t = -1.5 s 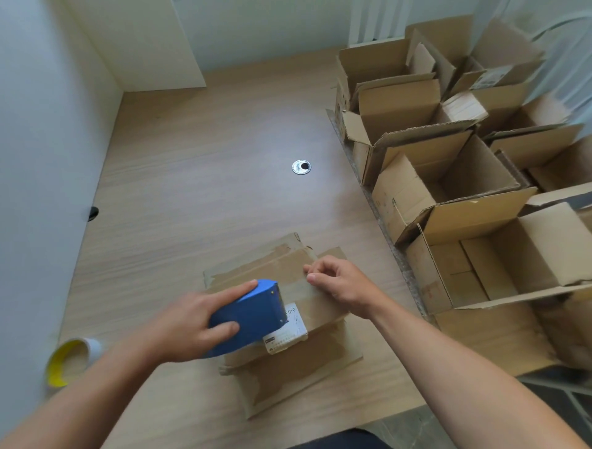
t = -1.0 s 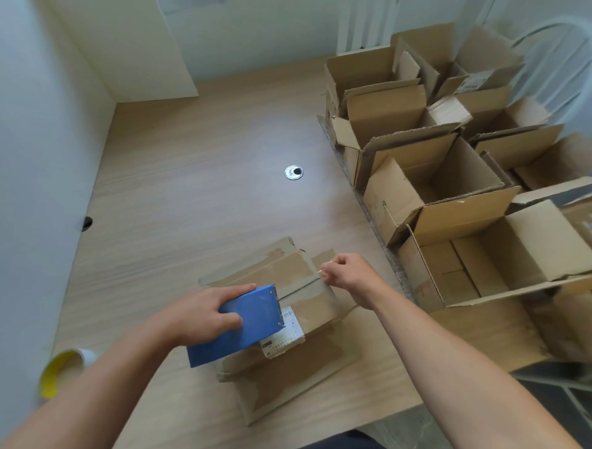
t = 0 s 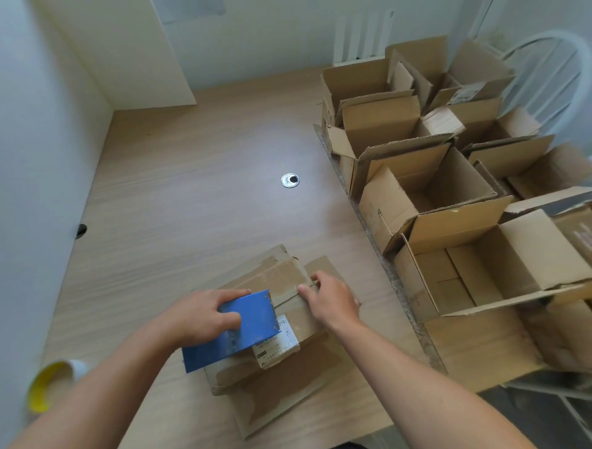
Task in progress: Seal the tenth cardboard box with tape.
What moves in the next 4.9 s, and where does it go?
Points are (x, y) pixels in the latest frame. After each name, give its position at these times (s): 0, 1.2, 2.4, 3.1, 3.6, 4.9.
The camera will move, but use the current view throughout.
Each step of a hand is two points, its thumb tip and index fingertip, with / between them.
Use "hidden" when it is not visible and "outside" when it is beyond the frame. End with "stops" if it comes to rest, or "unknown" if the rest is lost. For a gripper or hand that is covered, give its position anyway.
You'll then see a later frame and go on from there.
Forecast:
cardboard box with white barcode label: (276, 329) (242, 333) (236, 329) (227, 306) (223, 307) (213, 310)
blue tape dispenser: (231, 331) (94, 420) (162, 387) (112, 388) (103, 378) (121, 381)
left hand: (236, 317)/(256, 290) (110, 399)/(125, 373) (167, 365)/(167, 359) (114, 386)/(114, 339) (112, 387)/(103, 342) (122, 403)/(131, 354)
right hand: (299, 282)/(309, 284) (292, 285)/(297, 279) (226, 336)/(248, 291) (223, 360)/(208, 334) (225, 363)/(213, 338) (179, 336)/(178, 347)

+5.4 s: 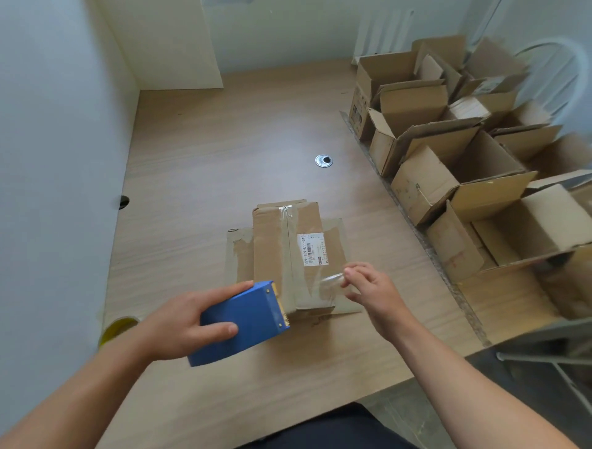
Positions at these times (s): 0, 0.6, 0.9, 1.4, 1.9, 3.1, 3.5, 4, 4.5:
cardboard box with white barcode label: (290, 260) (290, 260) (290, 260) (290, 260) (285, 261) (276, 254) (278, 253) (279, 257) (278, 258)
blue tape dispenser: (239, 323) (225, 322) (226, 319) (228, 320) (226, 321) (197, 334) (208, 326) (219, 320) (209, 330)
left hand: (236, 327)/(252, 279) (235, 317)/(255, 295) (237, 313)/(257, 292) (238, 312)/(257, 291) (236, 317)/(258, 294) (205, 330)/(221, 298) (217, 321)/(228, 289) (226, 311)/(226, 280) (209, 319)/(199, 289)
right hand: (343, 271)/(340, 288) (346, 300)/(342, 313) (339, 301)/(334, 316) (328, 298)/(326, 288) (326, 310)/(314, 287) (286, 304)/(274, 275) (285, 303)/(272, 274) (277, 315)/(270, 279) (257, 328)/(253, 296)

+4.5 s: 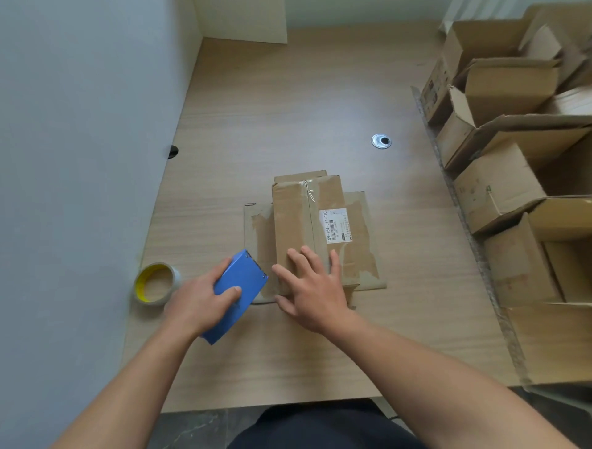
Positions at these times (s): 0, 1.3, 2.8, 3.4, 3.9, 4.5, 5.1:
cardboard box with white barcode label: (313, 239) (327, 281) (314, 242) stops
blue tape dispenser: (232, 294) (217, 283) (244, 256) (265, 276) (245, 292) (250, 289) (250, 285)
left hand: (234, 284)/(229, 252) (218, 274)/(214, 241) (247, 277)/(262, 248) (258, 296)/(281, 254) (254, 289)/(275, 259) (259, 284)/(275, 274) (263, 280)/(279, 269)
right hand: (278, 303)/(280, 271) (280, 270)/(305, 232) (317, 257)/(309, 224) (307, 258)/(313, 265) (375, 263)/(390, 278) (365, 267)/(373, 282) (365, 266)/(363, 284)

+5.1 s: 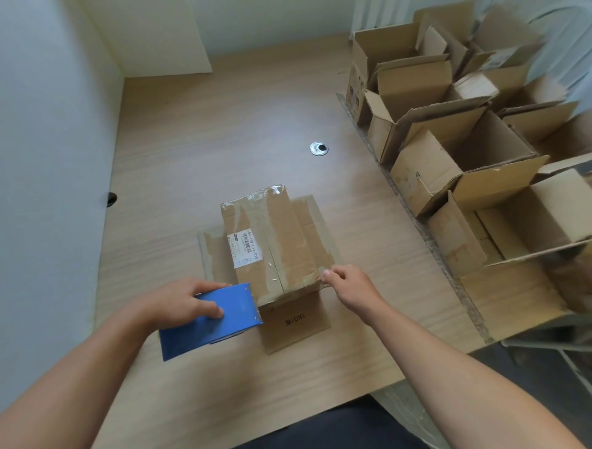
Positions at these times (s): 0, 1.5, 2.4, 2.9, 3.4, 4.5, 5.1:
cardboard box with white barcode label: (271, 256) (262, 250) (263, 249) (265, 251) (266, 255) (269, 252) (287, 283)
blue tape dispenser: (210, 320) (211, 318) (198, 313) (208, 296) (163, 319) (159, 337) (159, 337)
left hand: (221, 312)/(238, 297) (218, 310)/(234, 285) (202, 303)/(205, 269) (216, 297)/(217, 275) (175, 328)/(157, 289) (246, 284)/(245, 292) (224, 281)/(227, 280)
right hand: (324, 272)/(326, 289) (283, 290)/(263, 265) (282, 286)/(261, 262) (272, 292)/(258, 265) (269, 271)/(265, 242) (309, 273)/(311, 282) (335, 233)/(334, 224)

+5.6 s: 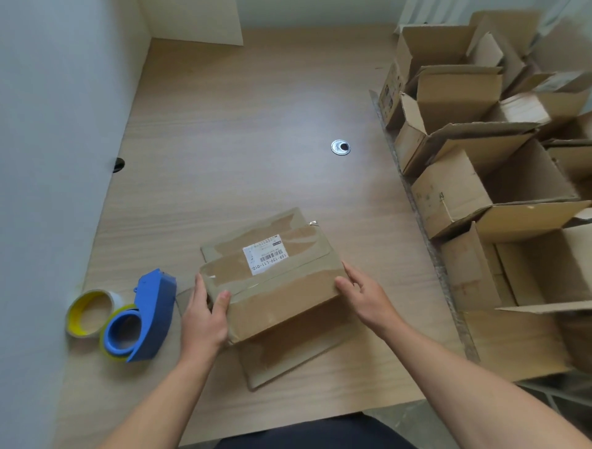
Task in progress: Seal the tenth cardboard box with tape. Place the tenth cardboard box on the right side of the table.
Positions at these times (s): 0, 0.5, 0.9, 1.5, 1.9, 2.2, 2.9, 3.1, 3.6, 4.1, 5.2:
cardboard box with white barcode label: (275, 287) (285, 278) (280, 276) (282, 277) (278, 274) (281, 274) (283, 283) (281, 283) (264, 260) (271, 223) (267, 278)
left hand: (226, 289)/(199, 270) (238, 274)/(211, 252) (234, 273)/(204, 254) (233, 271)/(206, 254) (232, 269)/(209, 247) (235, 269)/(221, 249) (248, 275)/(234, 272) (251, 270)/(223, 268) (193, 252)/(195, 242) (194, 231)/(198, 215) (237, 325)/(229, 292)
right hand: (336, 279)/(334, 260) (335, 236)/(343, 220) (324, 224)/(320, 218) (342, 297)/(346, 262) (341, 296)/(343, 265) (341, 284)/(343, 259) (321, 261)/(336, 257) (314, 256)/(337, 253) (338, 212)/(325, 222) (347, 201)/(341, 209) (331, 265)/(341, 232)

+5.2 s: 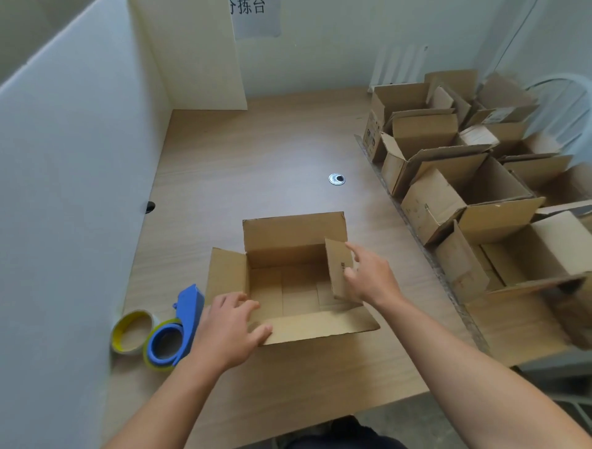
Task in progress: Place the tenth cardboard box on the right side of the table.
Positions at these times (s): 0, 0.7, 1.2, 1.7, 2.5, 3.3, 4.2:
cardboard box with white barcode label: (291, 280) (296, 281) (296, 279) (297, 279) (302, 278) (373, 315) outside
left hand: (270, 320)/(259, 297) (278, 331)/(267, 317) (279, 327)/(271, 315) (269, 324)/(260, 304) (253, 310)/(239, 276) (329, 353)/(307, 315) outside
right hand: (344, 265)/(348, 238) (371, 264)/(374, 260) (349, 281)/(359, 267) (315, 324)/(314, 297) (318, 335)/(307, 300) (372, 378)/(363, 318) outside

